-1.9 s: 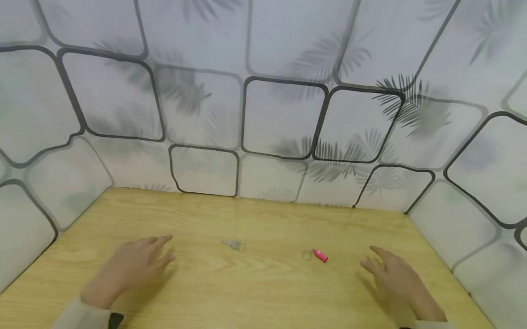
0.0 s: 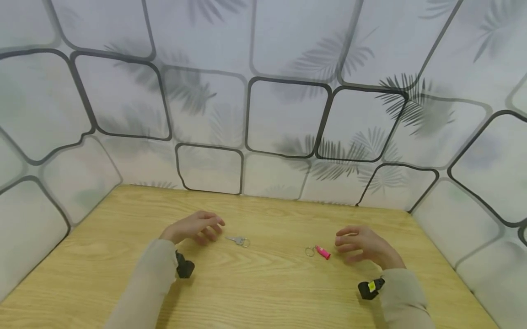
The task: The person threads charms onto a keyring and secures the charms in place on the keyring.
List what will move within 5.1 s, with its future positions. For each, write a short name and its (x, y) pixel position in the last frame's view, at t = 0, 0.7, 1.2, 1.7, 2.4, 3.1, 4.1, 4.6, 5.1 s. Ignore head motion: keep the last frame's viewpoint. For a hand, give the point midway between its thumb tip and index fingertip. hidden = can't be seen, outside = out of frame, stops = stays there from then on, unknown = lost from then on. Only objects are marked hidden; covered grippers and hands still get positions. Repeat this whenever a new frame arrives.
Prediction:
left hand: (222, 223) (227, 222) (232, 225) (234, 231) (234, 239) (233, 240) (234, 240) (239, 237) (241, 235)
right hand: (336, 238) (327, 244) (323, 245) (320, 246) (320, 247) (320, 248) (321, 250) (321, 250) (321, 245)

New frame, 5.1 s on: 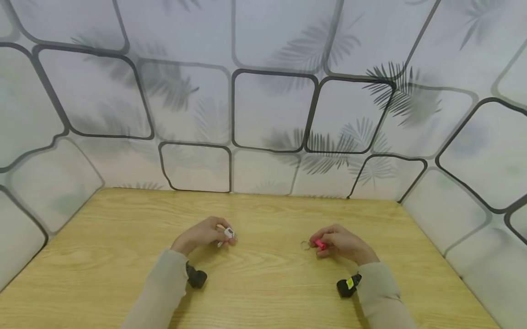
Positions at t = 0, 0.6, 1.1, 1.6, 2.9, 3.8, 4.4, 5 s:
silver key with ring: (228, 235) (225, 240) (229, 242) (231, 242) (238, 245) (244, 240) (246, 239) (253, 238)
pink charm with keyring: (319, 244) (327, 248) (329, 249) (329, 248) (321, 245) (310, 244) (302, 242) (298, 241)
left hand: (231, 235) (230, 238) (235, 239) (237, 239) (242, 237) (246, 235) (253, 237) (257, 240)
right hand: (313, 241) (314, 239) (313, 238) (314, 239) (304, 239) (299, 242) (294, 244) (291, 244)

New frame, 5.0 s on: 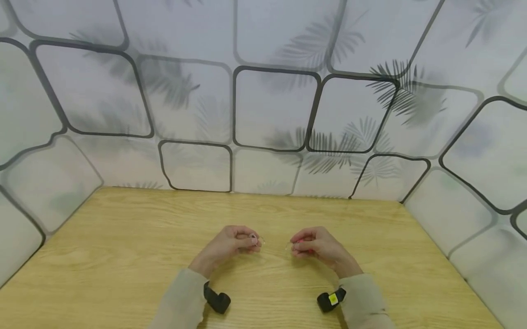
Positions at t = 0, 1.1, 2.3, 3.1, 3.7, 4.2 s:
silver key with ring: (254, 239) (265, 243) stops
pink charm with keyring: (300, 242) (287, 245) (287, 246) (295, 246) (298, 251) (296, 255)
left hand: (258, 241) (270, 246) stops
right hand: (292, 245) (281, 249) (281, 248) (284, 243) (283, 243) (279, 247)

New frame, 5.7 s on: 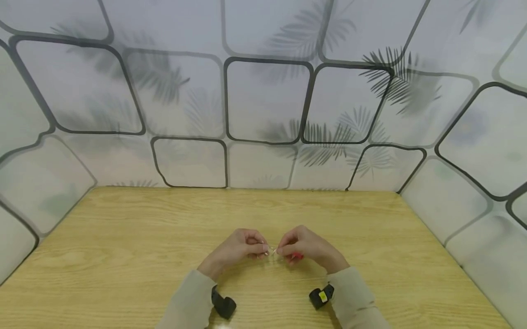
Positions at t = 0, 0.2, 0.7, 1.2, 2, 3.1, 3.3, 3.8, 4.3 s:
silver key with ring: (265, 249) (265, 249) (264, 245) (262, 246) (262, 251) (256, 239) (256, 237) (256, 235) (257, 228)
pink charm with keyring: (295, 256) (296, 253) (294, 250) (292, 247) (289, 247) (295, 246) (295, 243) (292, 238) (294, 230)
left hand: (268, 248) (267, 247) (265, 245) (265, 244) (269, 248) (262, 237) (257, 235) (250, 234) (249, 226)
right hand: (279, 254) (280, 251) (280, 245) (279, 240) (277, 238) (280, 238) (285, 237) (290, 237) (296, 229)

